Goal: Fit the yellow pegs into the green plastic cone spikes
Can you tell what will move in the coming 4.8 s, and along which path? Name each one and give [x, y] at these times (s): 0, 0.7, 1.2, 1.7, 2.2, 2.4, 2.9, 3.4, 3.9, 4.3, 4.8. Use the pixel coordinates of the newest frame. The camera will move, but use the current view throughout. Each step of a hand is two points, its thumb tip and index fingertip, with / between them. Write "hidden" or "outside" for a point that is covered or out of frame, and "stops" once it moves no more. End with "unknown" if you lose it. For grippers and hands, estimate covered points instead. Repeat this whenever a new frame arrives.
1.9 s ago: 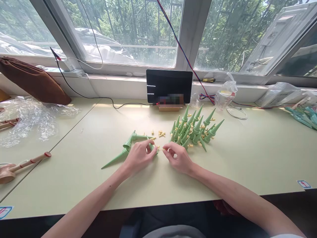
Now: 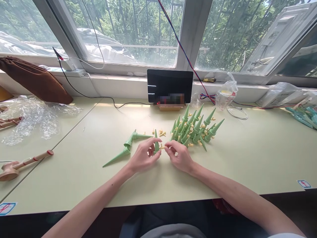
right hand: [166, 148]/[165, 148] [167, 148]/[164, 148] [165, 149]/[163, 148] [165, 148]/[164, 151] [164, 148]/[165, 154] [163, 149]/[166, 154] [164, 149]/[163, 150] [164, 148]/[170, 157] [163, 149]/[162, 151] [163, 149]/[168, 157] [163, 149]/[171, 160]

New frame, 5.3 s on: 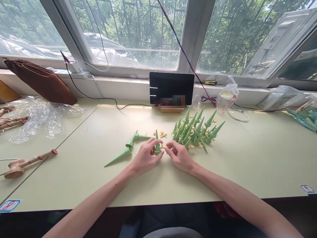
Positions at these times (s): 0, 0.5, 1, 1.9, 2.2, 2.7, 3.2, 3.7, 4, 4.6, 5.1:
right hand: [166, 149]/[165, 149] [167, 149]/[168, 154] [167, 148]/[171, 156] [167, 149]/[170, 155] [167, 148]/[171, 156] [166, 150]/[165, 147] [167, 150]/[166, 146] [167, 151]/[167, 148] stops

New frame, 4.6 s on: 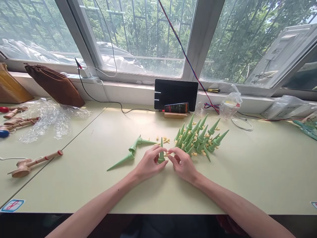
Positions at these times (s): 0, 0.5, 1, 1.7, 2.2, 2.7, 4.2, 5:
green plastic cone spike: [161, 152] [162, 154] [163, 156] [164, 156] [164, 156] [163, 156] [171, 140] [175, 143]
left hand: [166, 160]/[169, 154] [167, 162]/[170, 155] [166, 162]/[170, 156] [166, 162]/[170, 157] [166, 161]/[170, 158] [166, 162]/[169, 157] [171, 142]/[172, 142] [174, 139]/[173, 140]
right hand: [170, 156]/[168, 154] [171, 156]/[170, 155] [170, 156]/[171, 156] [169, 155]/[172, 157] [169, 155]/[172, 157] [169, 155]/[172, 158] [165, 164]/[170, 170] [166, 163]/[170, 169]

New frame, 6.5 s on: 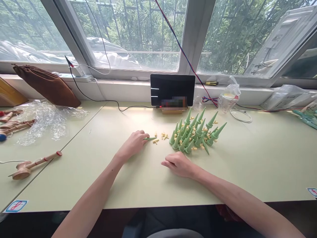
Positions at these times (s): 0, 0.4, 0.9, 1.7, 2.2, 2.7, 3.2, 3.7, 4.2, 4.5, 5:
green plastic cone spike: [150, 139] [149, 134] [161, 146] [158, 141] [147, 135] [147, 133] [147, 133] [149, 135] [157, 141] [159, 143] [160, 143]
small yellow peg: [156, 141] [156, 141] [156, 141] [156, 141] [156, 141] [154, 141] [157, 144] [161, 147] [166, 151] [166, 150] [167, 148]
left hand: [147, 140]/[150, 140] [148, 135]/[151, 135] [163, 145]/[165, 145] [159, 142]/[159, 144] [148, 132]/[146, 136] [148, 132]/[147, 134] [150, 132]/[147, 136] [154, 135]/[148, 139] [162, 141]/[163, 145] [163, 142]/[163, 148] [164, 144]/[164, 148]
right hand: [162, 161]/[175, 167] [163, 160]/[174, 166] [166, 152]/[164, 147] [166, 155]/[162, 152] [164, 156]/[161, 156] [161, 145]/[155, 142] [160, 145]/[155, 145] [159, 158]/[157, 161] [168, 152]/[163, 152] [168, 151]/[167, 153] [170, 149]/[169, 149]

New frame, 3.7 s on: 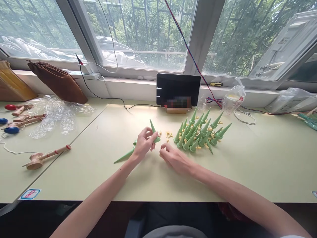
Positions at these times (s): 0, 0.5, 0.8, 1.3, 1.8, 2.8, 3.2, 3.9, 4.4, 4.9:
green plastic cone spike: [155, 132] [162, 139] [164, 140] [165, 140] [167, 142] [166, 142] [167, 143] [168, 143] stops
small yellow peg: [167, 144] [171, 148] [172, 147] [173, 145] [172, 145] [172, 144] [173, 146] [172, 149] stops
left hand: [160, 132]/[154, 136] [167, 139]/[168, 142] [168, 140]/[168, 146] [169, 141]/[169, 146] [170, 143]/[168, 148] [170, 143]/[166, 149] [171, 145]/[168, 149] [171, 145]/[173, 145] [170, 143]/[172, 146] [169, 150]/[175, 148]
right hand: [164, 155]/[162, 158] [173, 149]/[168, 150] [173, 148]/[172, 150] [175, 147]/[174, 146] [174, 146]/[173, 147] [174, 147]/[173, 147] [174, 147]/[173, 149] [174, 147]/[175, 154] [173, 147]/[172, 152] [173, 147]/[175, 153]

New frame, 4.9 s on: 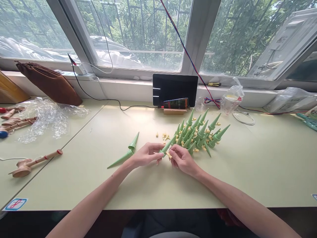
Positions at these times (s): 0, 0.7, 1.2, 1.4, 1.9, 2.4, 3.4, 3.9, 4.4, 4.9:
left hand: [165, 155]/[171, 152] [165, 155]/[169, 149] [166, 155]/[172, 148] [166, 156]/[171, 150] [166, 159]/[167, 158] [166, 160]/[167, 157] [166, 156]/[169, 149] [166, 154]/[167, 148] [166, 150]/[166, 151] [166, 151]/[164, 154]
right hand: [170, 151]/[172, 157] [170, 150]/[172, 157] [170, 149]/[174, 159] [170, 151]/[176, 160] [168, 155]/[176, 163] [168, 155]/[176, 164] [170, 147]/[174, 159] [169, 149]/[169, 160] [170, 148]/[171, 159] [170, 150]/[172, 160]

